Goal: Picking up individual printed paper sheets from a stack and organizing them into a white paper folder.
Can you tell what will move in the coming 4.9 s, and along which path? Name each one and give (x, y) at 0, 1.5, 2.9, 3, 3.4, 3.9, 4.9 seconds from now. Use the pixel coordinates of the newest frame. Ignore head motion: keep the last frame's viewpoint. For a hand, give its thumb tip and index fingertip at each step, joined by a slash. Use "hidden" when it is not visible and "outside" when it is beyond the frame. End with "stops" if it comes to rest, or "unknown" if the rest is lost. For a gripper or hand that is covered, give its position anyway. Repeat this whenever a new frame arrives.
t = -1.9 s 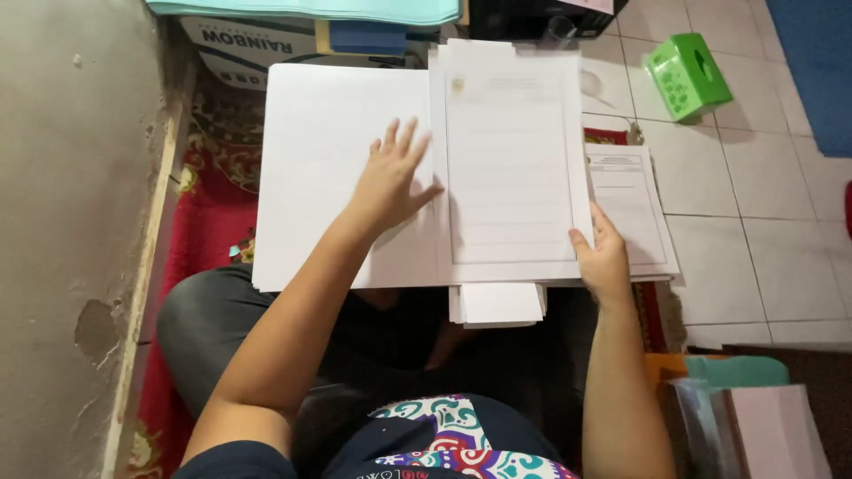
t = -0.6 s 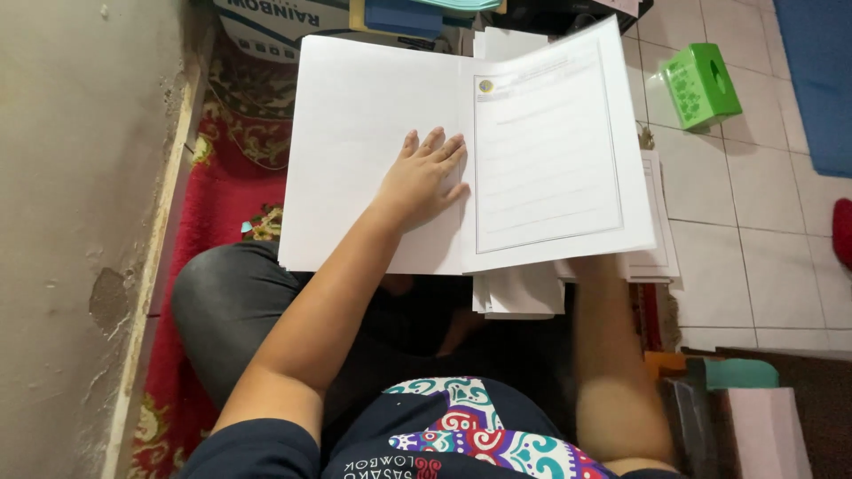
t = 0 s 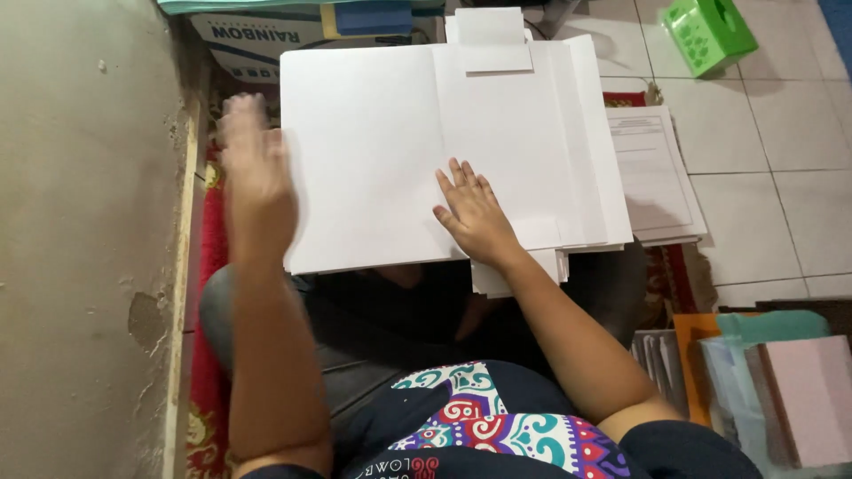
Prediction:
white paper folder: (446, 157) (440, 140) (440, 134) (438, 135) (446, 147) (431, 140) (438, 134)
left hand: (279, 142)/(256, 102) (462, 106)/(448, 70) (441, 109)/(441, 80) (442, 111)/(441, 81) (451, 107)/(441, 74) (453, 107)/(446, 73) (444, 95)/(434, 62)
right hand: (433, 209)/(437, 173) (528, 34)/(541, 7) (476, 58)/(509, 51) (464, 46)/(496, 16) (452, 28)/(468, 8) (557, 157)/(573, 123) (516, 78)/(557, 50)

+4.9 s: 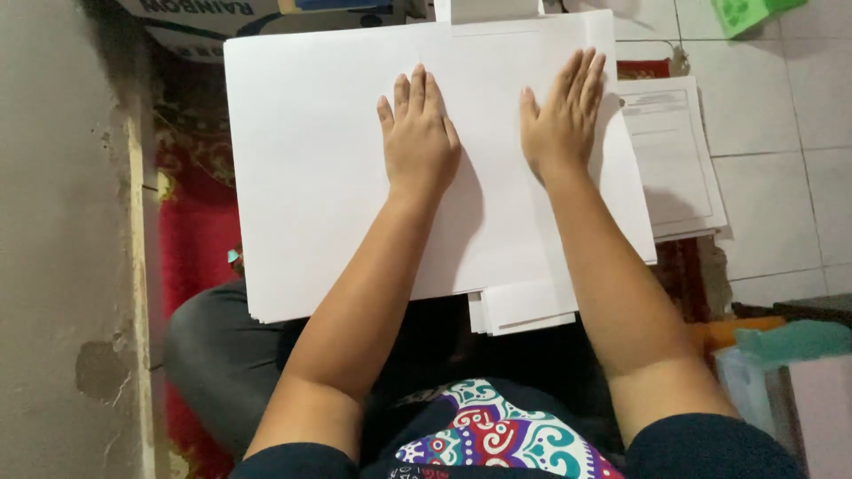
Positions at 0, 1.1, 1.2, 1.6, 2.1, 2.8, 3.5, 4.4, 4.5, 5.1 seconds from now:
printed paper sheet: (668, 157) (668, 157) (668, 157) (668, 157) (668, 157) (680, 180) (677, 188) (656, 193) (655, 195) (675, 192)
left hand: (439, 119)/(426, 77) (427, 124)/(417, 79) (427, 122)/(419, 82) (496, 224)/(508, 183) (499, 122)/(481, 74) (501, 126)/(491, 80) stops
right hand: (528, 91)/(581, 55) (552, 28)/(594, 2) (567, 78)/(591, 42) (577, 155)/(598, 126) (592, 250)/(613, 209) (629, 227)/(656, 224) (627, 233)/(646, 225) (693, 231)/(740, 234) (692, 233)/(742, 239) (765, 227)/(770, 223)

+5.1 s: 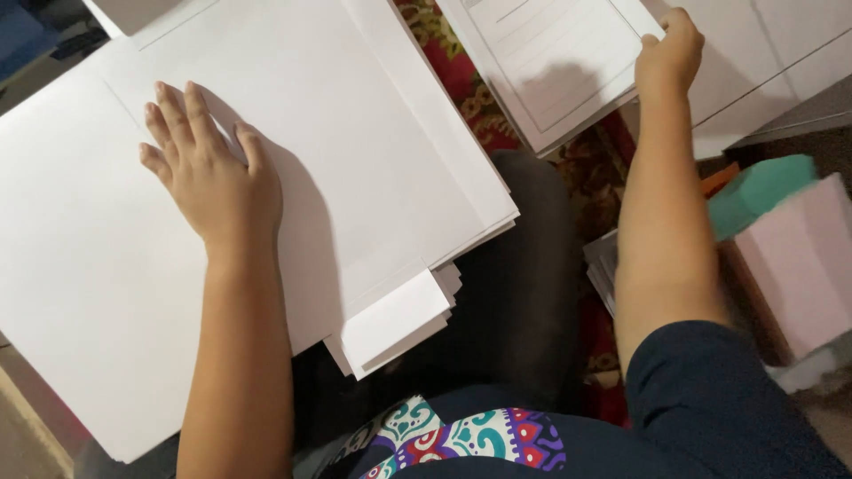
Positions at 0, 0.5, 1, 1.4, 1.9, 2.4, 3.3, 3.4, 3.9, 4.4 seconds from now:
white paper folder: (216, 193) (216, 193) (216, 193) (216, 193) (216, 193) (216, 193) (216, 193) (216, 193) (227, 198) (244, 187)
printed paper sheet: (549, 47) (538, 56) (542, 54) (530, 38) (564, 9) (296, 79) (305, 144) (301, 143) (298, 147) (199, 196)
left hand: (237, 130)/(186, 85) (234, 135)/(187, 95) (228, 137)/(179, 97) (218, 140)/(172, 105) (222, 140)/(174, 102) (205, 223)/(159, 177) (254, 267)/(202, 213) (255, 265)/(201, 211) (260, 262)/(209, 210) (201, 270)/(179, 224)
right hand: (657, 39)/(660, 32) (600, 78)/(609, 68) (545, 101)/(541, 105) (551, 124)/(597, 136) (634, 77)/(635, 82) (486, 200)/(471, 200) (433, 173)/(423, 130) (423, 176)/(421, 129) (373, 184)/(382, 137) (268, 255)/(255, 214)

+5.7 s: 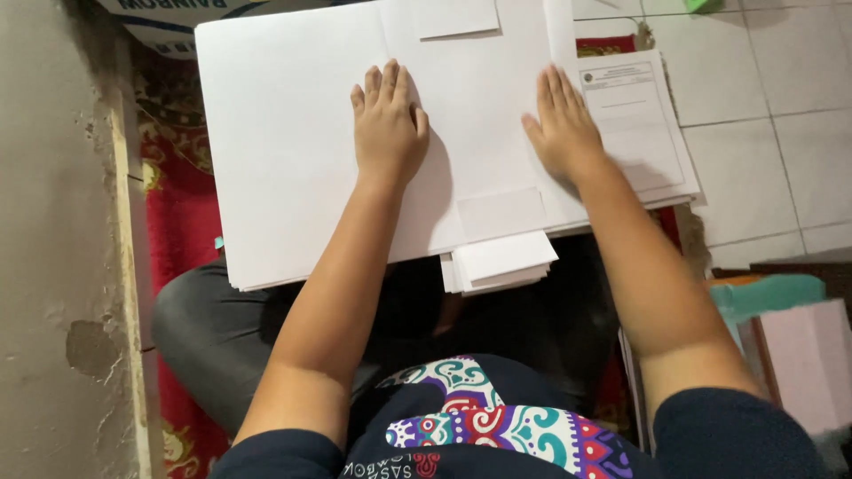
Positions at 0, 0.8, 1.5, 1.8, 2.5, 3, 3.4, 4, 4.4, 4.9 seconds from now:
white paper folder: (399, 133) (392, 132) (403, 131) (416, 139) (398, 146) (396, 137) stops
printed paper sheet: (634, 126) (634, 126) (634, 126) (634, 126) (634, 126) (634, 126) (634, 126) (659, 144) (645, 153) (685, 132)
left hand: (414, 111)/(398, 70) (409, 110)/(389, 71) (414, 115)/(393, 71) (422, 119)/(400, 74) (414, 123)/(394, 81) (437, 179)/(444, 138) (414, 43)/(388, 6) (436, 113)/(428, 68) (438, 114)/(439, 64) (431, 113)/(448, 90)
right hand: (529, 115)/(546, 73) (522, 236)/(520, 149) (454, 88)/(480, 46) (417, 32)/outside (524, 118)/(548, 72) (526, 166)/(555, 116) (527, 165)/(553, 117) (654, 184)/(660, 171) (611, 202)/(627, 199) (719, 157)/(715, 154)

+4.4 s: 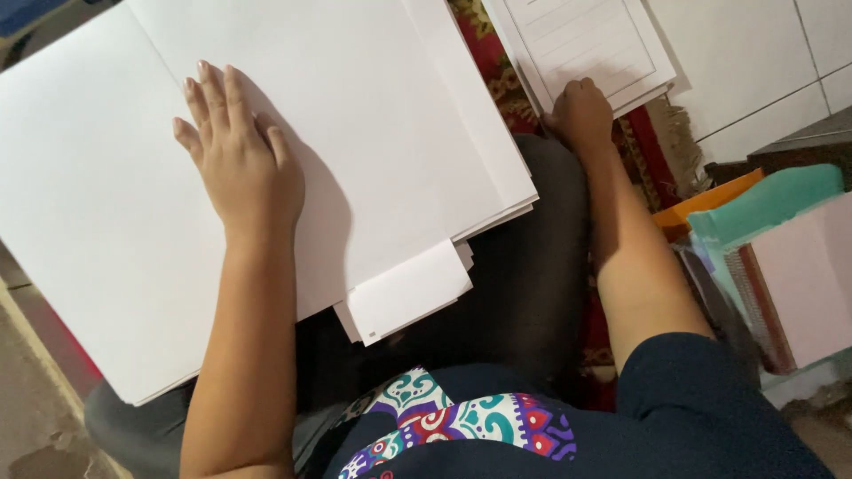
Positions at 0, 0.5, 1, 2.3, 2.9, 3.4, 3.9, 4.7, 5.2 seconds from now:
white paper folder: (240, 153) (240, 153) (240, 153) (240, 153) (262, 166) (249, 192) (259, 175) (255, 156) (243, 172)
printed paper sheet: (579, 33) (609, 3) (293, 127) (331, 120) (355, 92) hidden hidden hidden hidden
left hand: (262, 133)/(229, 68) (243, 144)/(250, 105) (276, 242)/(247, 200) (279, 236)/(223, 166) (292, 230)/(240, 166) outside (236, 168)/(198, 123) (237, 140)/(196, 97) (236, 155)/(191, 110)
right hand: (551, 113)/(568, 104) (651, 32)/(644, 30) (402, 332)/(395, 281) (446, 161)/(440, 105) (462, 85)/(416, 69) (291, 289)/(275, 224) (346, 203)/(351, 137) outside (404, 297)/(363, 175)

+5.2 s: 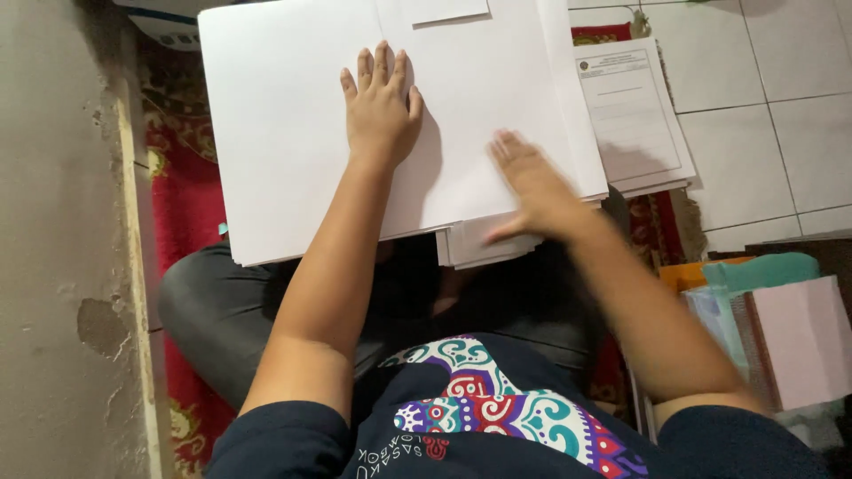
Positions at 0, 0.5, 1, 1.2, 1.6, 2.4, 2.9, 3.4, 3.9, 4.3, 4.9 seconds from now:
white paper folder: (397, 113) (403, 116) (418, 127) (418, 127) (401, 122) (390, 124) (390, 109) (397, 109) stops
printed paper sheet: (632, 117) (632, 117) (632, 117) (632, 117) (632, 117) (632, 117) (632, 117) (648, 127) (649, 141) (655, 142) (669, 25)
left hand: (412, 92)/(396, 52) (415, 95)/(399, 55) (416, 97)/(399, 55) (415, 96)/(400, 54) (410, 94)/(394, 54) (402, 9)/outside (436, 87)/(416, 46) (448, 87)/(432, 44) (449, 91)/(437, 46) (447, 91)/(438, 45) (458, 91)/(459, 61)
right hand: (486, 247)/(491, 142) (445, 75)/(474, 33) outside outside (518, 116)/(544, 75) (515, 129)/(545, 80) (459, 208)/(461, 160) (625, 173)/(635, 165) (613, 180)/(624, 180) (617, 175)/(623, 177) (699, 66)/(694, 72)

